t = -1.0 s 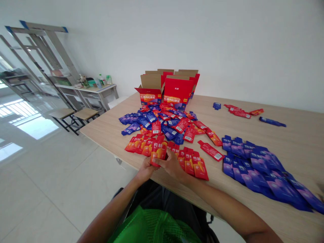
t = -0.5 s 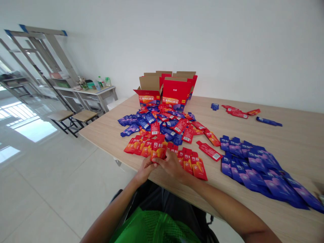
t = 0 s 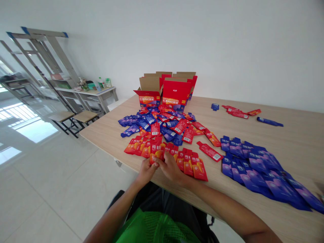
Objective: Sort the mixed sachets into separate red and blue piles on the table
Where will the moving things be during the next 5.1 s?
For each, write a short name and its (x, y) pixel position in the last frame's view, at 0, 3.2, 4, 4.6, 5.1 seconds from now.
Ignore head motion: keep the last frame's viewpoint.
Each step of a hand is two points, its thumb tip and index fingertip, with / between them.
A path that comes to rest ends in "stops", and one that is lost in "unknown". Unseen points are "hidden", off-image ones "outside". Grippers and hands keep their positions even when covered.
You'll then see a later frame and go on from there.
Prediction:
red sachet: (210, 152) (166, 153) (163, 153) stops
left hand: (157, 163)/(155, 167) (164, 158)/(162, 150) (166, 161)/(161, 159) (155, 156)/(156, 151) (151, 149)/(150, 147)
right hand: (153, 156)/(159, 160) (170, 137)/(162, 142) (161, 144)/(169, 149) (182, 132)/(182, 133) (211, 138)/(214, 138)

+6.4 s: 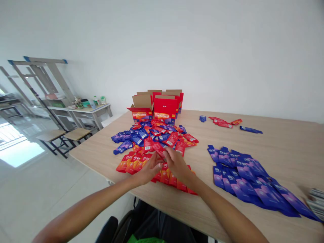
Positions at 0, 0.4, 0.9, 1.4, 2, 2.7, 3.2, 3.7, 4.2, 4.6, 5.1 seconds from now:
red sachet: (160, 151) (157, 164) (161, 162) (159, 166) (156, 168) hidden hidden hidden hidden hidden hidden
red sachet: (180, 147) (180, 147) (180, 147) (180, 147) (180, 147) (181, 147) (162, 154) (156, 156) (162, 170) stops
left hand: (161, 164)/(166, 157) (164, 174)/(168, 179) (167, 173)/(167, 176) (157, 178)/(157, 163) (159, 180)/(157, 166) (160, 186)/(161, 174) (161, 166)/(161, 160) (158, 163)/(155, 162) (161, 174)/(160, 164) (161, 186)/(159, 171) (123, 152)/(125, 147)
right hand: (165, 151)/(162, 153) (161, 154)/(162, 153) (163, 150)/(168, 157) (160, 156)/(162, 160) (174, 151)/(174, 147) (178, 152)/(179, 149) (165, 148)/(162, 148) (157, 160)/(153, 158) (158, 172)/(163, 170) (160, 175)/(163, 176) (184, 147)/(182, 141)

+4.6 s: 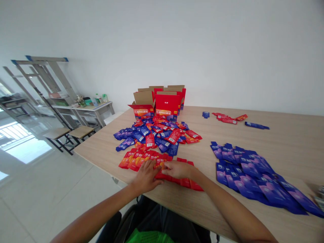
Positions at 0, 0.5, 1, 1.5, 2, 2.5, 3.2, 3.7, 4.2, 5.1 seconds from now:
red sachet: (174, 136) (174, 136) (174, 136) (176, 136) (185, 149) stops
blue sachet: (173, 150) (173, 150) (172, 150) (174, 151) (174, 152) (175, 153) (178, 147) (180, 142) (190, 151) (209, 168)
left hand: (163, 182)/(161, 167) (125, 148)/(127, 144) (125, 146)/(121, 145) (127, 146)/(123, 143) (128, 146)/(121, 142) (125, 146)/(119, 146) stops
right hand: (162, 171)/(165, 173) (186, 144)/(184, 137) (173, 153)/(167, 145) (178, 153)/(176, 148) (179, 155)/(171, 148) (176, 152)/(174, 153) (175, 150)/(175, 152) (185, 136)/(183, 139) unknown

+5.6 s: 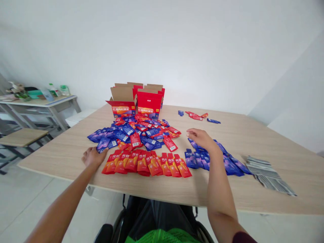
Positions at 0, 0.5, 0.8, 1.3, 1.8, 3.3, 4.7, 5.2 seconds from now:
red sachet: (170, 143) (170, 143) (170, 143) (170, 143) (170, 143) (170, 143) (165, 141) (147, 170)
row of red sachets: (147, 163) (147, 163) (148, 164) (146, 163) (132, 164) (131, 165) (125, 164) (125, 164)
left hand: (107, 147)/(97, 148) (106, 148)/(99, 141) (128, 180)/(127, 158) (130, 177)/(133, 162) (113, 174)/(119, 162) (131, 183)/(134, 165) (167, 185)/(164, 173) unknown
right hand: (187, 136)/(184, 133) (157, 165)/(155, 149) (163, 188)/(160, 161) (153, 180)/(154, 164) (134, 177)/(134, 164) (144, 209)/(146, 179) (165, 139)/(163, 138) (146, 164)/(144, 156)

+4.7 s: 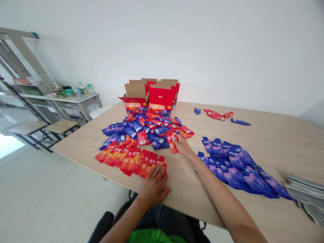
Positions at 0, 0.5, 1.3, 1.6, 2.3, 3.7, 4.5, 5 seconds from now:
red sachet: (173, 141) (147, 170) (160, 176) (164, 174) stops
blue sachet: (159, 144) (159, 144) (159, 144) (159, 144) (163, 136) (191, 164) (181, 171) (181, 171)
right hand: (173, 139)/(171, 138) (148, 164)/(147, 156) (151, 155)/(148, 153) (153, 143)/(152, 135) (164, 139)/(163, 140) (188, 169)/(188, 160) (161, 153)/(159, 144) (156, 148)/(153, 143)

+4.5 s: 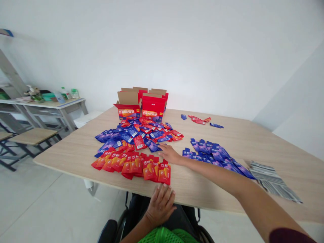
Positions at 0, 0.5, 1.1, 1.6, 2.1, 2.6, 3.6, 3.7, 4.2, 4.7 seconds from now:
blue sachet: (153, 146) (153, 147) (201, 152) (196, 162) (194, 162) (194, 160) hidden hidden hidden hidden
blue sachet: (160, 147) (160, 147) (160, 147) (160, 147) (160, 147) (160, 147) (159, 148) (160, 147) (197, 147) (198, 157)
right hand: (159, 154)/(157, 146) (154, 150)/(151, 146) (201, 150)/(199, 151) (194, 167)/(192, 159) (191, 162)/(192, 154) (182, 169)/(180, 155) (161, 153)/(156, 147) (165, 150)/(161, 148) (197, 146)/(192, 148) (206, 160)/(199, 161)

